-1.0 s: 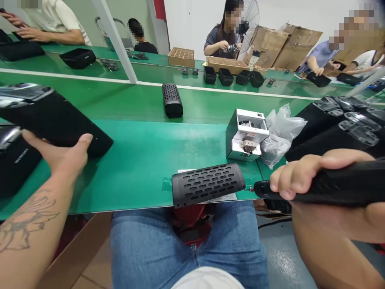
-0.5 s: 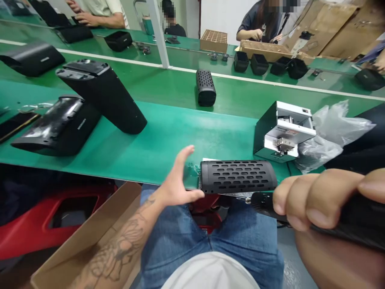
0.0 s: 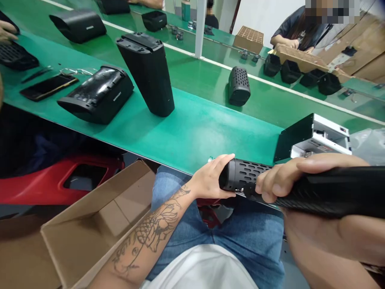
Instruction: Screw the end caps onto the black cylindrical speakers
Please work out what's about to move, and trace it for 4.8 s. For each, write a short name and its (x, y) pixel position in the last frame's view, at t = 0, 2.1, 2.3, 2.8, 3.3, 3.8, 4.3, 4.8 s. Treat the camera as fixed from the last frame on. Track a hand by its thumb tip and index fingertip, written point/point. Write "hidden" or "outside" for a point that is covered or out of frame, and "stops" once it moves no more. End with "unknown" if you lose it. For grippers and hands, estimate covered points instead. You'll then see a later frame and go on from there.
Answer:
black perforated cylindrical speaker: (250, 177) (245, 189) (248, 196) (255, 186) (255, 175) (254, 176) (254, 175) (257, 177)
left hand: (235, 196)/(235, 155) (228, 217)/(220, 190) (226, 239)/(247, 231) (252, 211)/(274, 182) (261, 196)/(273, 165) (261, 196)/(272, 165) (262, 196)/(272, 165) (269, 204)/(276, 166)

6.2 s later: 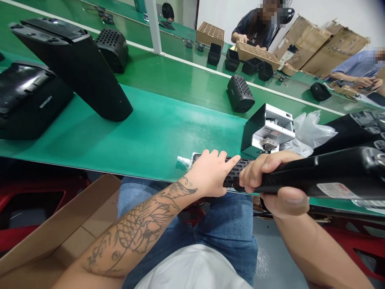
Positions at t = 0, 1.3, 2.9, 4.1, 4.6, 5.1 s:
black electric screwdriver: (313, 175) (362, 149) hidden hidden (292, 129) (356, 124)
black perforated cylindrical speaker: (224, 171) (232, 172) (226, 173) (239, 85) stops
black perforated cylindrical speaker: (240, 93) (240, 93) (240, 93) (240, 93) (322, 72) (204, 107)
left hand: (226, 187)/(236, 157) (208, 191)/(210, 151) (197, 190)/(207, 159) (270, 94)/(253, 101) (276, 75)/(271, 85) (212, 103)/(217, 101)
right hand: (293, 197)/(268, 175) outside/(380, 130) unknown

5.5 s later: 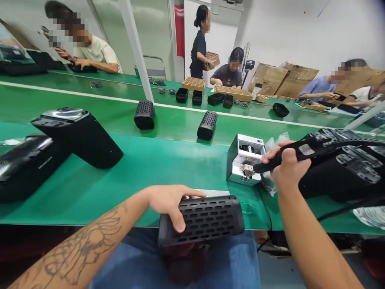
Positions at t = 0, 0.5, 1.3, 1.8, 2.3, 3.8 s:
black electric screwdriver: (295, 153) (307, 177) (290, 227) (283, 227) (297, 157) (228, 227)
black perforated cylindrical speaker: (202, 219) (205, 206) (204, 207) (205, 208) (206, 207) (208, 207)
left hand: (181, 239)/(208, 198) (204, 200)/(205, 189) (205, 201)/(204, 190) (204, 200)/(203, 190) (205, 203)/(203, 189) (208, 199)/(203, 189)
right hand: (286, 146)/(280, 148) (296, 171)/(286, 165) (274, 248)/(256, 219) (258, 251)/(245, 222) (286, 149)/(287, 151) (222, 247)/(210, 213)

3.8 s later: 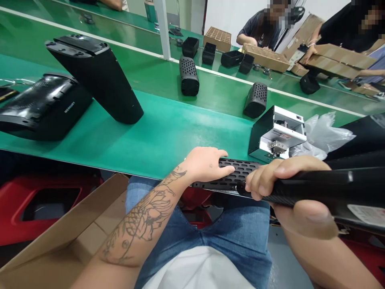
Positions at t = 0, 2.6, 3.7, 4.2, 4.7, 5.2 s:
black electric screwdriver: (319, 191) (250, 177) (335, 132) (380, 163) (371, 177) (360, 194)
black perforated cylindrical speaker: (227, 174) hidden (225, 181) (231, 183) (231, 172) (232, 171)
right hand: (305, 209)/(280, 174) (209, 198)/(212, 176) (329, 122)/(327, 125) outside/(372, 141) unknown

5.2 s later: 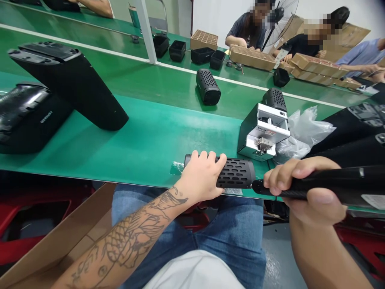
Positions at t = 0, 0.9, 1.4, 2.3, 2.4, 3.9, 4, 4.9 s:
black electric screwdriver: (325, 186) (343, 147) (335, 138) (286, 178) (286, 179) (269, 195) (268, 196) (202, 181)
left hand: (221, 189)/(221, 158) (223, 187)/(219, 159) (218, 191)/(222, 159) (214, 188)/(221, 158) (213, 187)/(220, 158) (200, 191)/(193, 156) (201, 190)/(193, 157) (201, 192)/(198, 159)
right hand: (319, 196)/(298, 177) (335, 138)/(330, 134) (316, 127)/(316, 131) (254, 188)/(251, 175) (252, 190)/(250, 177) unknown

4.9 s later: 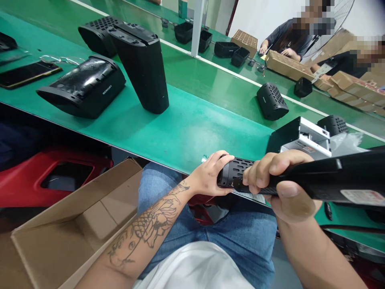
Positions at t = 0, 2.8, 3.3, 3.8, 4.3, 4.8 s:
black electric screwdriver: (319, 180) hidden hidden outside (375, 154) outside
black perforated cylindrical speaker: (247, 174) (260, 93) stops
black perforated cylindrical speaker: (272, 101) hidden (285, 90) (283, 186) (281, 176) (271, 178)

